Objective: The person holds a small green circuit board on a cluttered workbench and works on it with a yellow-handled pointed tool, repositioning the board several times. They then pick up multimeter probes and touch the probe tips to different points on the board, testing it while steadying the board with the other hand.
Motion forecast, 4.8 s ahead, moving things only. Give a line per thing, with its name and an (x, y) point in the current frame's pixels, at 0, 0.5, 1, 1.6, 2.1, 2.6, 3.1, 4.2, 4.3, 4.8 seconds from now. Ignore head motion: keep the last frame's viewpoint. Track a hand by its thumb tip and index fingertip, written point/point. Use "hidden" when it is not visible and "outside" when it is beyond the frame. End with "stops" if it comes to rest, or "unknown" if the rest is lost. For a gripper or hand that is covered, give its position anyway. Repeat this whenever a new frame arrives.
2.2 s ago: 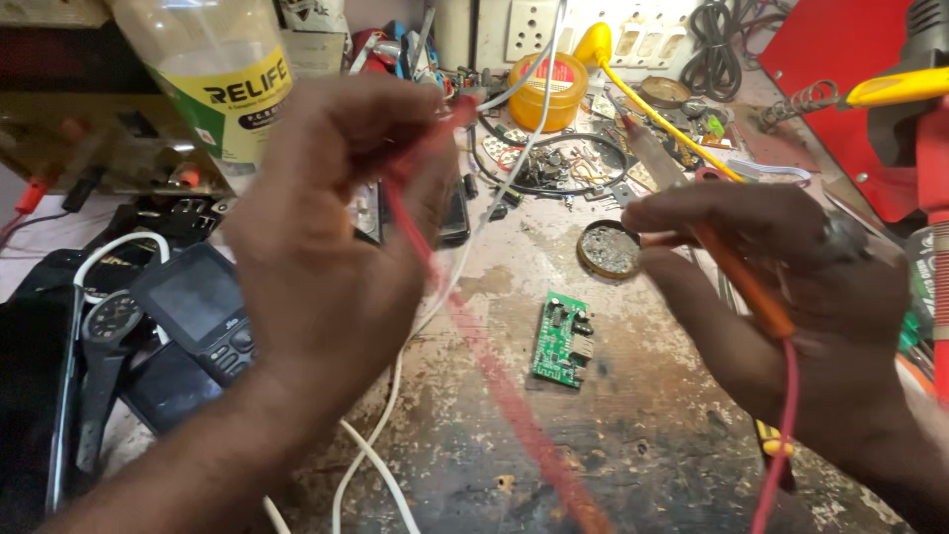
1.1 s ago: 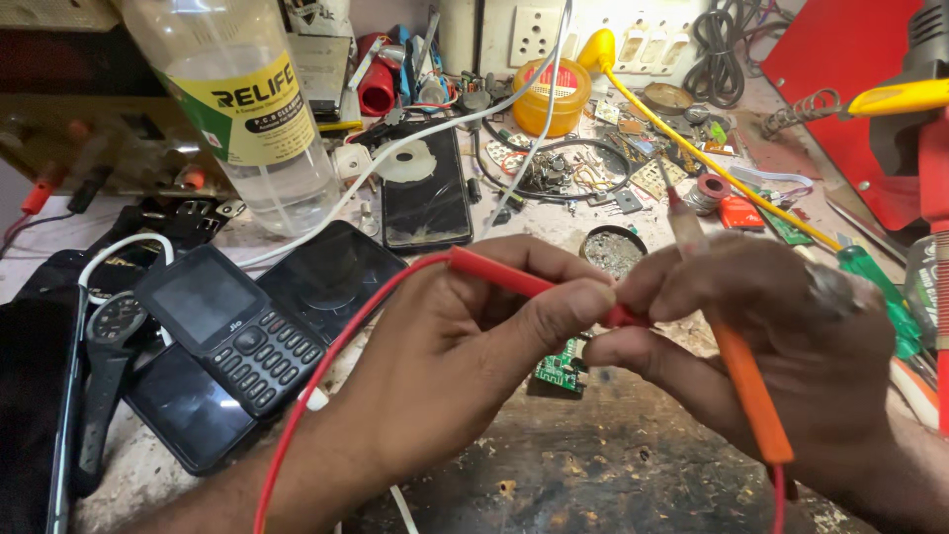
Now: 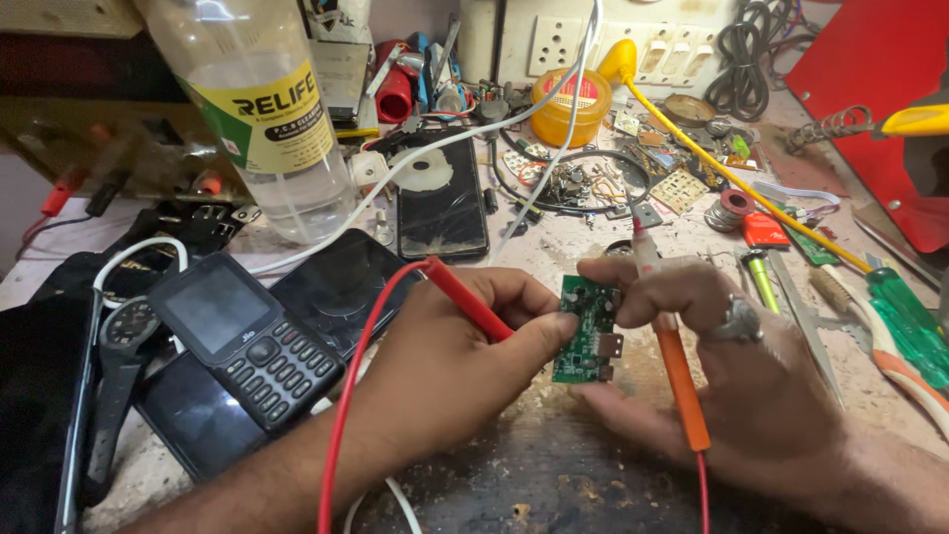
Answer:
small green circuit board: (587, 331) (585, 327) (591, 378) stops
red test probe: (470, 303) (474, 313) (499, 351) (448, 348) (475, 328) (457, 255) (481, 278) (476, 272) (464, 257) (479, 266)
orange test probe with LED tip: (672, 349) (669, 344) (690, 377) (690, 379) (690, 379) (691, 373) stops
left hand: (569, 325)/(561, 337) (556, 323)/(561, 338) (564, 356)/(576, 354) (537, 254)/(513, 299) (555, 306)/(545, 282) (534, 263)/(536, 318) (561, 300)/(555, 339) (561, 289)/(554, 332) (545, 279)/(535, 329) (555, 298)/(528, 356)
right hand: (584, 397)/(639, 308) (580, 401)/(638, 311) (638, 429)/(656, 359) (634, 419)/(658, 360) (635, 425)/(658, 356) (636, 420)/(654, 347) (634, 415)/(649, 341) (635, 417)/(653, 334) (635, 414)/(652, 345) (634, 416)/(648, 338)

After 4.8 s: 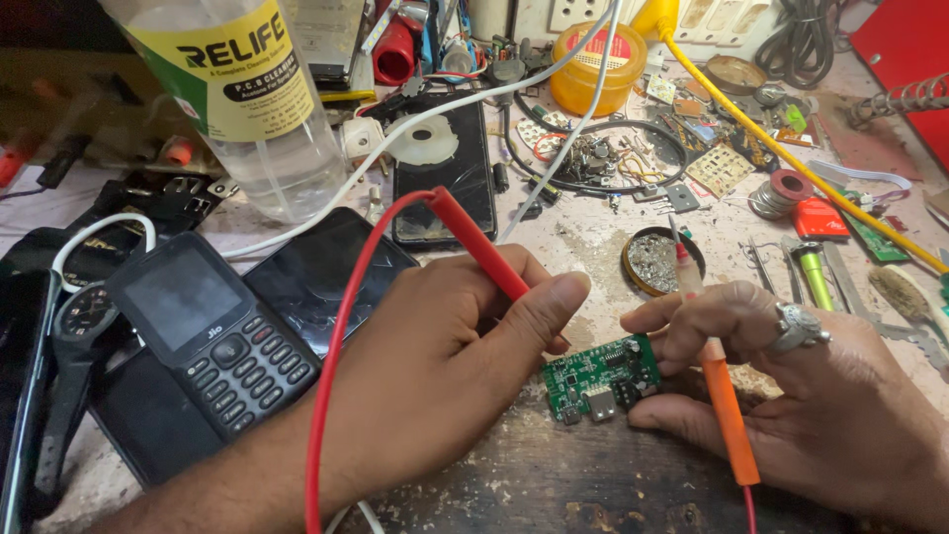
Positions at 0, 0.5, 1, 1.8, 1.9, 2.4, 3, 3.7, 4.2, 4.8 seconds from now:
small green circuit board: (601, 380) (600, 381) (600, 380) (610, 368) (606, 370) (601, 388) (643, 349) (634, 367) (639, 363) (636, 358)
red test probe: (485, 252) (452, 228) (476, 246) (497, 278) (496, 277) (526, 317) (522, 348) (498, 323) (498, 327) (473, 322)
orange test probe with LED tip: (718, 374) (717, 375) (716, 374) (729, 368) (723, 365) (710, 371) (726, 346) (697, 360) (709, 370) (711, 369)
left hand: (570, 292)/(537, 353) (551, 242)/(542, 309) (574, 276)/(542, 340) (596, 305)/(568, 343) (581, 311)/(556, 337) (597, 354)/(579, 357) (632, 370)/(600, 361) (588, 345)/(572, 353) (594, 345)/(576, 353) (573, 338)/(561, 349)
right hand: (651, 419)/(672, 336) (655, 419)/(669, 323) (650, 418)/(679, 349) (652, 412)/(695, 341) (658, 409)/(683, 347) (669, 390)/(690, 350) (650, 418)/(700, 321) (643, 416)/(678, 325) (648, 407)/(689, 342) (650, 406)/(693, 338)

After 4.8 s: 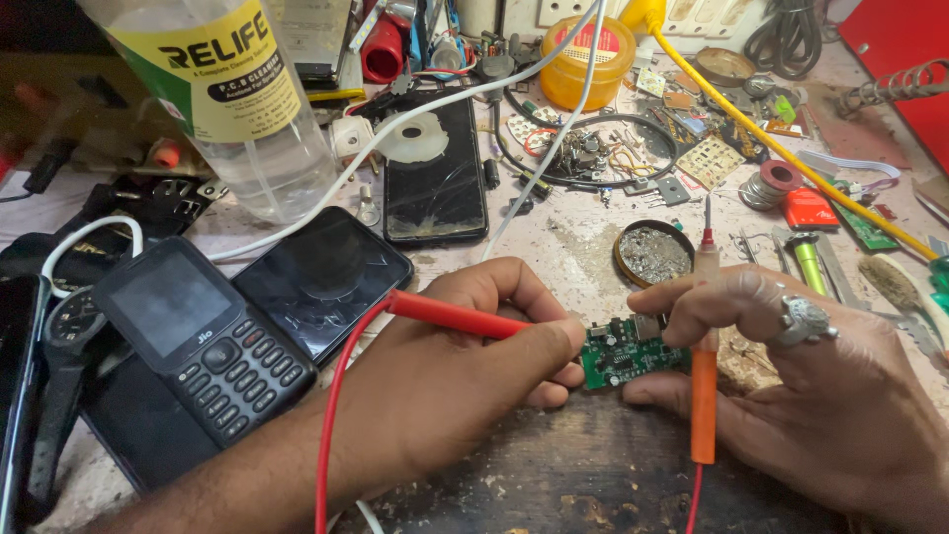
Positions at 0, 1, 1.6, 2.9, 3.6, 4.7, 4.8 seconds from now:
red test probe: (467, 319) (478, 324) (480, 329) (485, 342) (488, 351) stops
orange test probe with LED tip: (704, 360) (691, 359) (686, 360) (829, 373) (809, 348) (806, 346) (801, 345)
left hand: (567, 333)/(556, 344) (577, 329)/(557, 344) (573, 336)/(555, 348) (571, 352)/(545, 363) (573, 354)/(551, 360) stops
right hand: (645, 399)/(686, 330) (636, 398)/(665, 312) (634, 399)/(642, 302) (779, 388)/(756, 333) (752, 376)/(724, 349) (742, 378)/(718, 349) (740, 380)/(719, 348)

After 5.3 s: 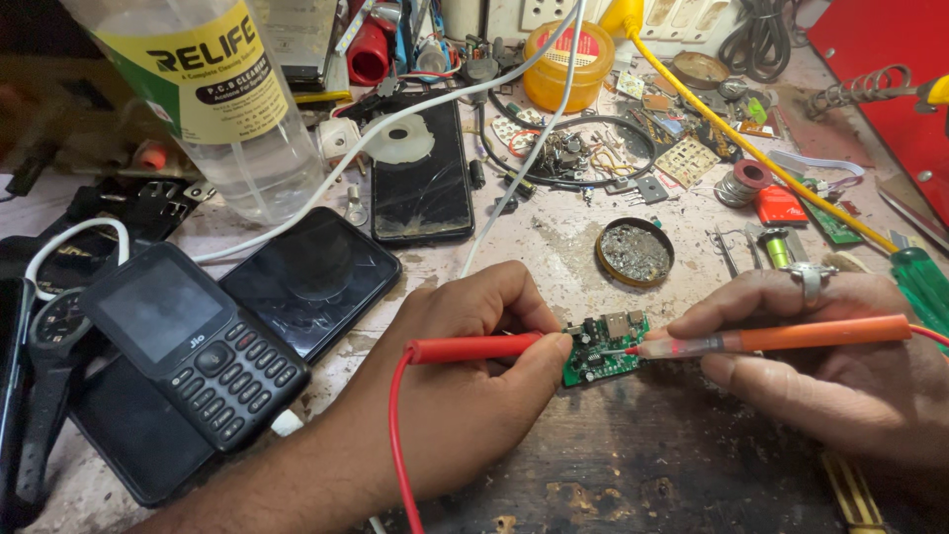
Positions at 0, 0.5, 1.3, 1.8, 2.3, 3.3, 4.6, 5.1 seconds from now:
orange test probe with LED tip: (776, 337) (776, 336) (770, 339) (768, 340) (767, 342) (771, 344) (772, 375) (771, 374)
right hand: (721, 368)/(697, 342) (720, 368)/(696, 342) (719, 370)/(695, 340) (712, 369)/(688, 340) (717, 371)/(691, 344) (718, 377)/(696, 344) (721, 393)/(702, 364) (718, 391)/(695, 364)

